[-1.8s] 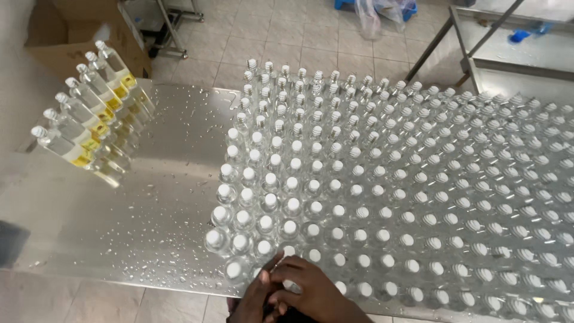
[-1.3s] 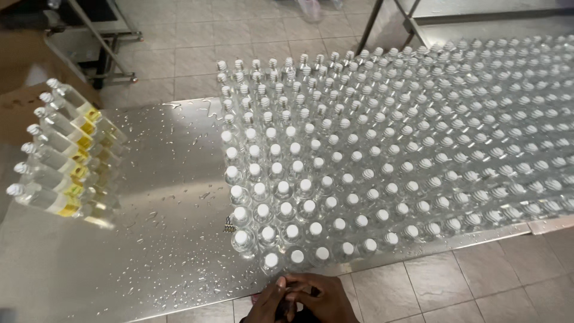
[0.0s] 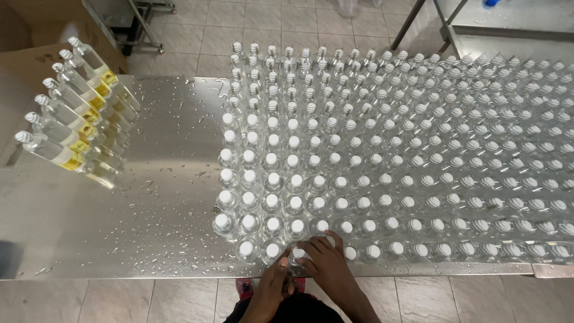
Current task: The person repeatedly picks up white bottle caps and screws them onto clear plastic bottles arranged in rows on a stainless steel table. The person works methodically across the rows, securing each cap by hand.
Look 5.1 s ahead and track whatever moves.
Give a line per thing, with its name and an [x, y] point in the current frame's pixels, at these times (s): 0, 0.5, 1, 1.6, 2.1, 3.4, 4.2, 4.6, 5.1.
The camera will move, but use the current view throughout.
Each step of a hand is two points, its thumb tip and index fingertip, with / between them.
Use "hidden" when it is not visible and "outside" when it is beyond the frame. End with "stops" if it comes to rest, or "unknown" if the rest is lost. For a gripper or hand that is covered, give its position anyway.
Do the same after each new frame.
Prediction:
bundle of dark patterned plastic cap seals: [288, 284] [283, 279] [275, 270] [265, 239] [281, 245] [263, 234] [271, 211] [280, 215] [283, 217]
left hand: [285, 259]/[295, 248] [281, 258]/[295, 249] [275, 239]/[294, 234] [260, 224]/[278, 216] [278, 222]/[298, 224] [268, 207]/[288, 216] [266, 185]/[284, 189] [279, 189]/[296, 196] [288, 193]/[289, 215]
right hand: [300, 258]/[298, 248] [298, 261]/[297, 247] [278, 263]/[276, 248] [299, 221]/[296, 212] [299, 234]/[295, 221] [268, 228]/[272, 208] [293, 192]/[287, 182] [298, 206]/[290, 194] [301, 208]/[292, 194]

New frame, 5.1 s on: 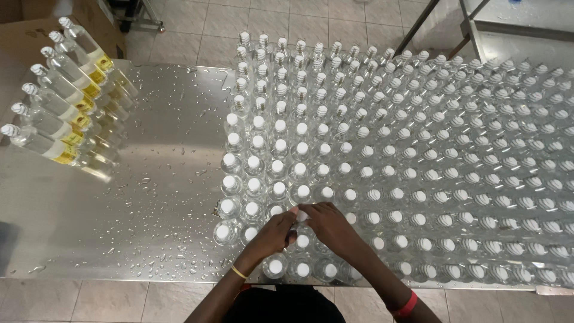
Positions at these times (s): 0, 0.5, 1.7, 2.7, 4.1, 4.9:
bundle of dark patterned plastic cap seals: [289, 236] [277, 231] [278, 232] [285, 204] [277, 202] [283, 197]
left hand: [296, 210]/[296, 234] [281, 207]/[286, 224] [280, 202]/[301, 210] [284, 176]/[297, 186] [281, 175]/[290, 188] [283, 168]/[303, 176]
right hand: [307, 223]/[299, 207] [303, 254]/[300, 231] [286, 227]/[285, 204] [306, 189]/[296, 181] [300, 198]/[296, 187] [289, 197]/[285, 169]

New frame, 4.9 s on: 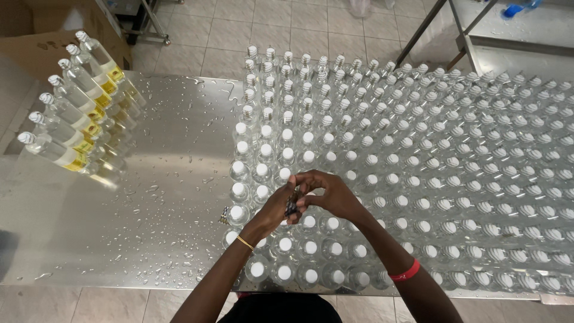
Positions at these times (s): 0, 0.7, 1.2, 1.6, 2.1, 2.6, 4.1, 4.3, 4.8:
bundle of dark patterned plastic cap seals: [292, 204] [285, 192] [297, 192] [298, 191] [291, 192] [294, 198] [302, 166] [301, 164] [295, 162]
left hand: [293, 175]/[311, 184] [281, 163]/[290, 171] [297, 164]/[305, 173] [300, 164]/[307, 173] [291, 164]/[298, 174] [293, 169]/[309, 182] [304, 141]/[312, 156] [307, 139]/[312, 154] [298, 138]/[306, 152]
right hand: [299, 203]/[295, 177] [307, 168]/[300, 159] [311, 180]/[304, 164] [308, 179]/[302, 168] [309, 182]/[303, 171] [297, 195]/[294, 177] [313, 158]/[309, 148] [313, 158]/[311, 149] [311, 154]/[309, 139]

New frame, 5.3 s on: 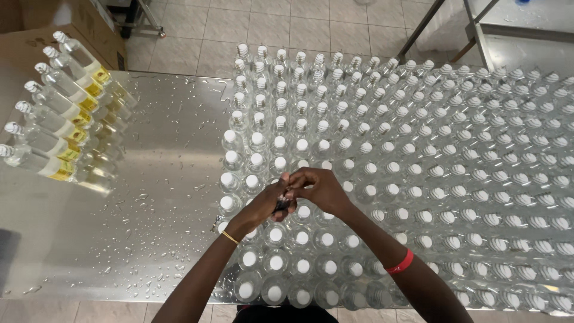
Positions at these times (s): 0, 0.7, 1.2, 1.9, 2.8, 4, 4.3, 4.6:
bundle of dark patterned plastic cap seals: [283, 203] [284, 157] [289, 160] [280, 164] [214, 245] [214, 284] [218, 282] [218, 280]
left hand: [287, 169]/[293, 197] [280, 129]/[288, 142] [291, 134]/[299, 147] [285, 139]/[287, 169] [195, 215]/[232, 210] [202, 263]/[239, 246] [207, 259]/[244, 247] [206, 258]/[243, 247]
right hand: [288, 196]/[289, 182] [303, 134]/[297, 126] [303, 146]/[298, 134] [303, 150]/[298, 139] [254, 213]/[251, 197] [300, 157]/[292, 147] [295, 159]/[308, 128] [292, 165]/[304, 130]

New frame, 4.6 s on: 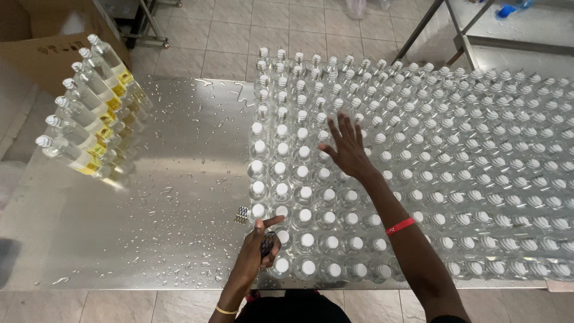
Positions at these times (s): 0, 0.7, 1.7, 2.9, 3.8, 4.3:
bundle of dark patterned plastic cap seals: [267, 244] [263, 251] [261, 303] [292, 298] [289, 297] [297, 291]
left hand: [259, 221]/[284, 218] [257, 226]/[283, 221] [259, 278]/[279, 295] [296, 281]/[301, 256] [291, 275]/[303, 259] [295, 260]/[319, 261]
right hand: [321, 148]/[330, 118] [317, 184]/[327, 153] [268, 294]/[268, 277] [308, 274]/[308, 277] [306, 279]/[302, 257] [298, 278]/[297, 262]

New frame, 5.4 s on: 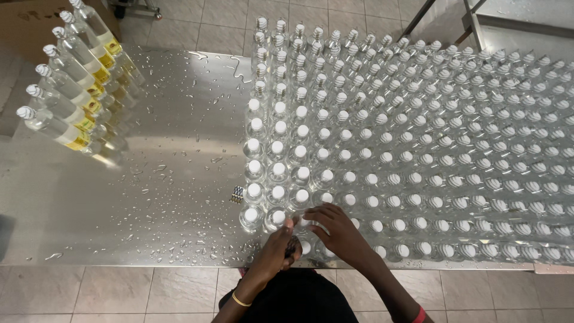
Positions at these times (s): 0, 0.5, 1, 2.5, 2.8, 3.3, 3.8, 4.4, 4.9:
bundle of dark patterned plastic cap seals: [291, 248] [294, 246] [293, 230] [295, 220] [295, 222] [295, 220] [293, 220] [300, 191] [281, 188]
left hand: [290, 224]/[302, 216] [298, 220]/[309, 228] [283, 202]/[298, 194] [297, 190]/[301, 230] [302, 185]/[303, 226] [297, 190]/[304, 227] [296, 196]/[303, 209] [295, 155]/[318, 173] [277, 160]/[287, 165]
right hand: [307, 228]/[303, 219] [311, 224]/[300, 214] [295, 233]/[291, 214] [305, 202]/[305, 186] [303, 204]/[304, 191] [304, 208]/[301, 189] [307, 204]/[301, 191] [305, 185]/[301, 167] [312, 162]/[303, 154]

